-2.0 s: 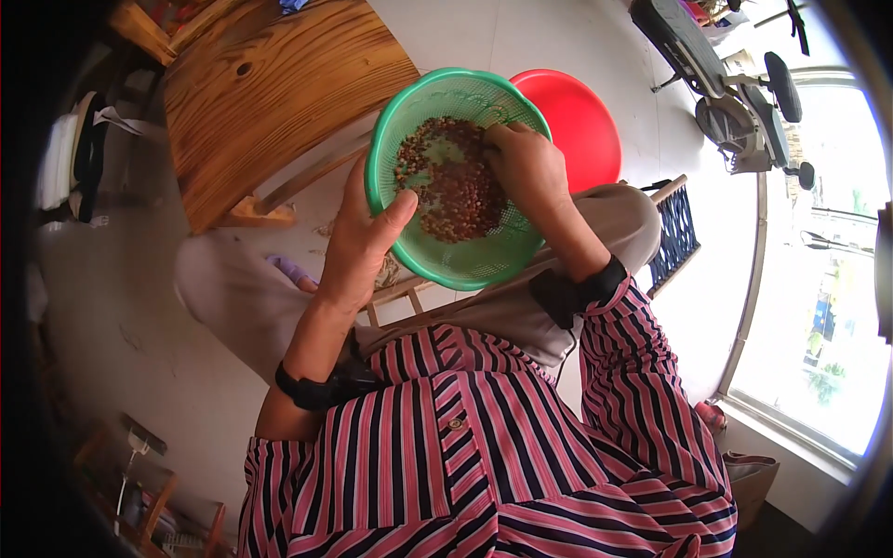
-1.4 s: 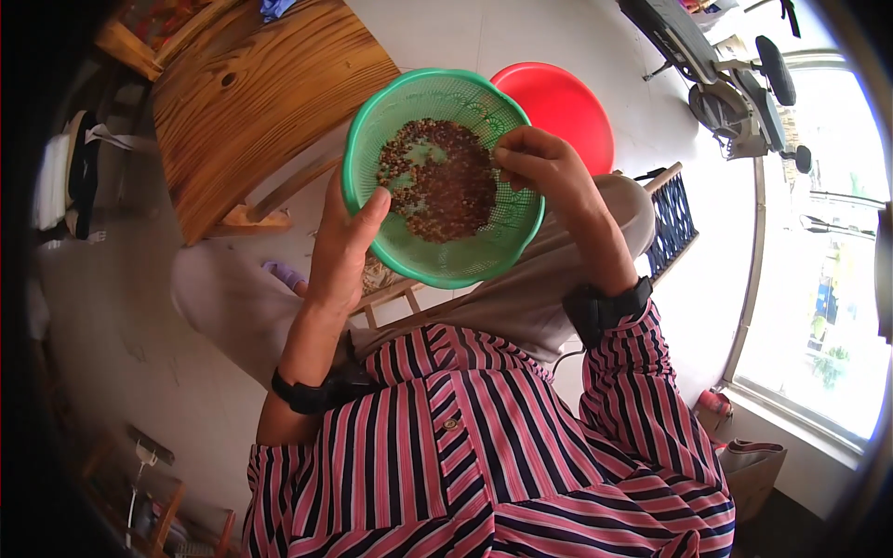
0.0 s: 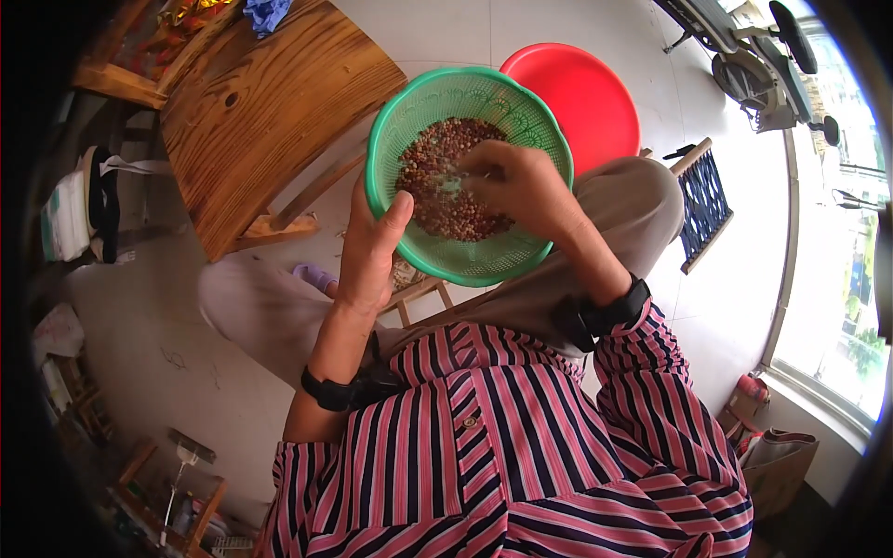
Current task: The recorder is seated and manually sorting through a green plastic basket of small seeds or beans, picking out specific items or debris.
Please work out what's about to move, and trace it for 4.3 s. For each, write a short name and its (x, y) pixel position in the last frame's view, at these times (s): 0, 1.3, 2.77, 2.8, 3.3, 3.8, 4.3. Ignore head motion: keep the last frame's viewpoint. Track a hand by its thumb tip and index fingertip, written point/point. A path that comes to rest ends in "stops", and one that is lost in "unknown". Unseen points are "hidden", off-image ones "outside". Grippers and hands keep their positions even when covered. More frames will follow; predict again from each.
green plastic basket: (467, 176) (489, 184) (443, 164) (443, 163) (441, 154) (453, 160) (463, 163)
left hand: (404, 195)/(389, 155) (445, 205)/(414, 152) (366, 201)/(354, 161) (366, 200)/(353, 160) (367, 195)/(341, 155) (389, 199)/(359, 155) (403, 200)/(375, 155)
right hand: (469, 186)/(466, 168) (472, 135)/(474, 128) (513, 114)/(507, 110) (521, 109)/(515, 104) (605, 81)/(593, 88) (461, 150)/(457, 125) (445, 184)/(429, 150)

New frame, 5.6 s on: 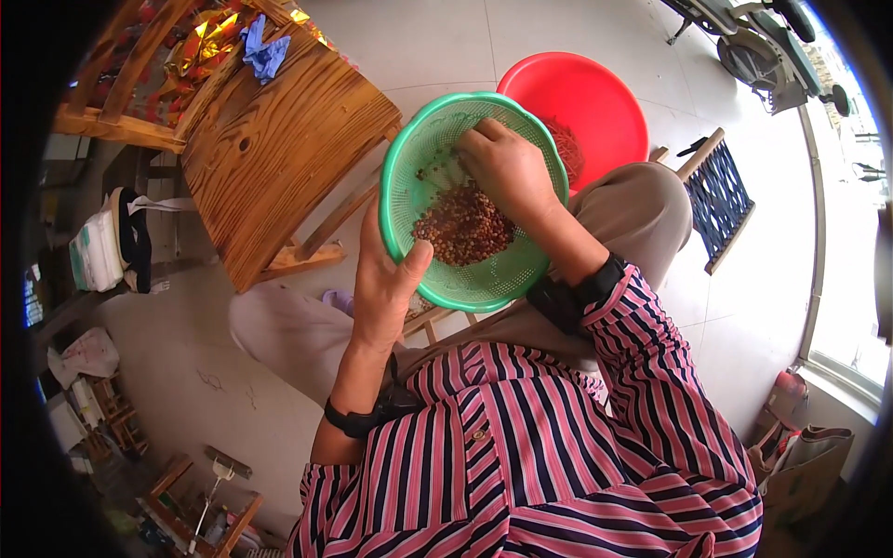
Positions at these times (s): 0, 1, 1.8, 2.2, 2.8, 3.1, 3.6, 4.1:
green plastic basket: (473, 202) (398, 191) (398, 193) (355, 245) (320, 262) (330, 263) (321, 256) (314, 248)
left hand: (429, 242)/(396, 185) (341, 239)/(325, 200) (317, 246)/(338, 218) (289, 300)/(299, 259) (260, 341)/(276, 299) (270, 326)/(285, 288) (279, 338)/(281, 303) (274, 353)/(276, 311)
right hand: (469, 155)/(467, 147) (585, 87)/(576, 97) (515, 147)/(473, 135) (455, 193)/(430, 188) (407, 234)/(401, 188) (402, 230)/(392, 195) (406, 237)/(396, 197) (418, 236)/(407, 188)

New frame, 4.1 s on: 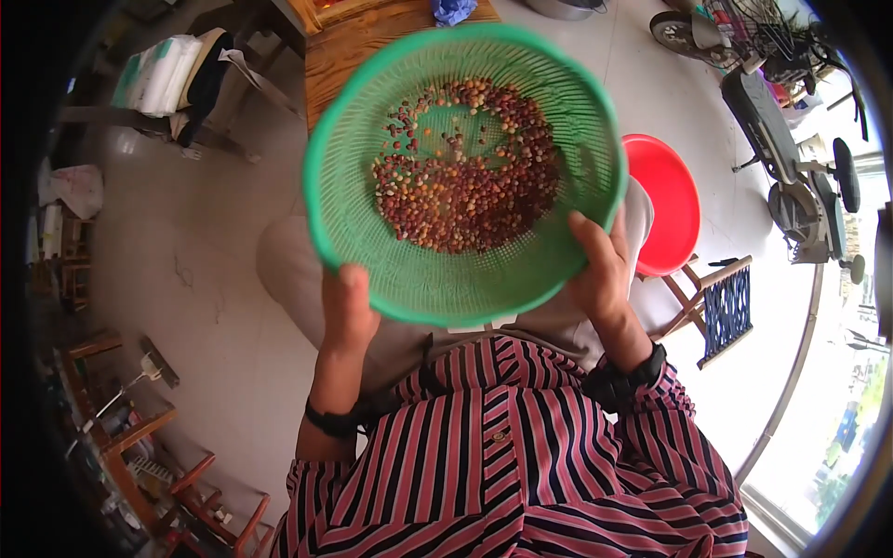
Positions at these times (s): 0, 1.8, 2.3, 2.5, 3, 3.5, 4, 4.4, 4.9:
green plastic basket: (466, 174) (487, 180) (490, 170) (484, 211) (500, 194) (500, 172) (503, 156) (498, 189) (490, 197)
left hand: (348, 253)/(362, 217) (367, 227)/(390, 202) (373, 220)/(389, 187) (396, 220)/(406, 200) (404, 210)/(418, 197) (403, 203)/(407, 177) (396, 210)/(395, 174) (404, 201)/(413, 182) (400, 211)/(409, 193)
right hand: (569, 214)/(567, 175) (582, 218)/(589, 176) (587, 213)/(588, 177) (560, 225)/(556, 198) (572, 220)/(569, 196) (583, 212)/(584, 184) (595, 205)/(593, 172) (575, 218)/(574, 191) (557, 223)/(559, 194)

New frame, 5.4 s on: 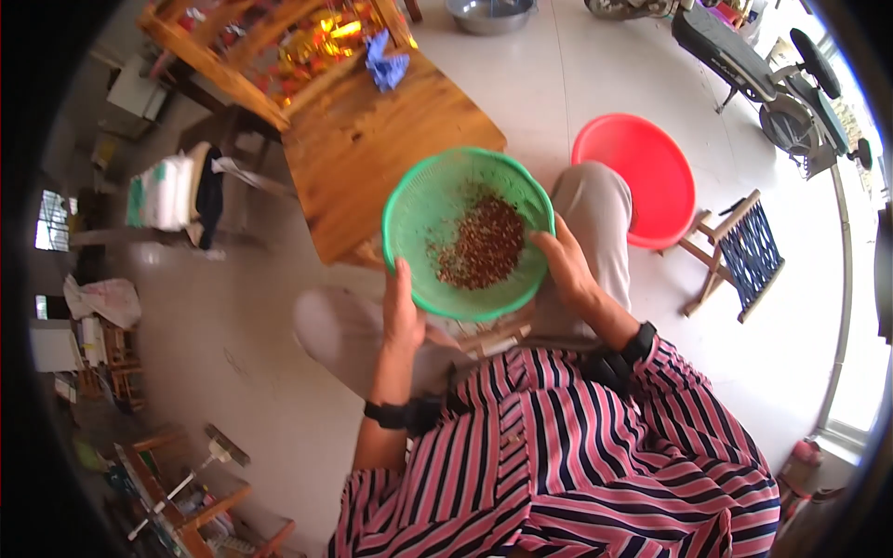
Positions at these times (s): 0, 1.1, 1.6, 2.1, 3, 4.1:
left hand: (392, 260)/(405, 243) (403, 269)/(411, 250) (389, 268)/(399, 248) (393, 277)/(394, 251) (399, 270)/(393, 243) (410, 267)/(404, 239)
right hand: (534, 234)/(531, 212) (538, 243)/(534, 222) (531, 239)/(528, 215) (536, 251)/(530, 230) (530, 250)/(533, 225) (501, 244)/(501, 239)

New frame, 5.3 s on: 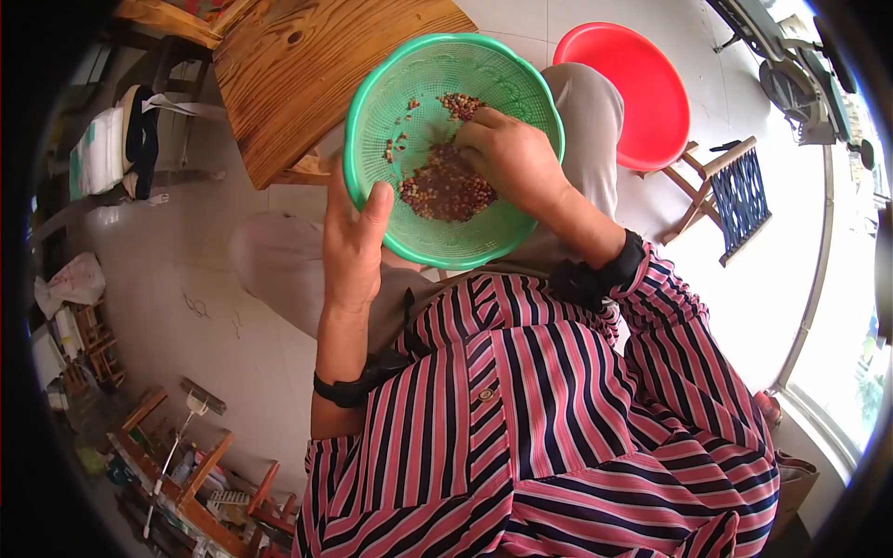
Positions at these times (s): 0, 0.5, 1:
right hand: (470, 152)/(468, 144) (482, 137)/(482, 142) (524, 136)/(515, 138)

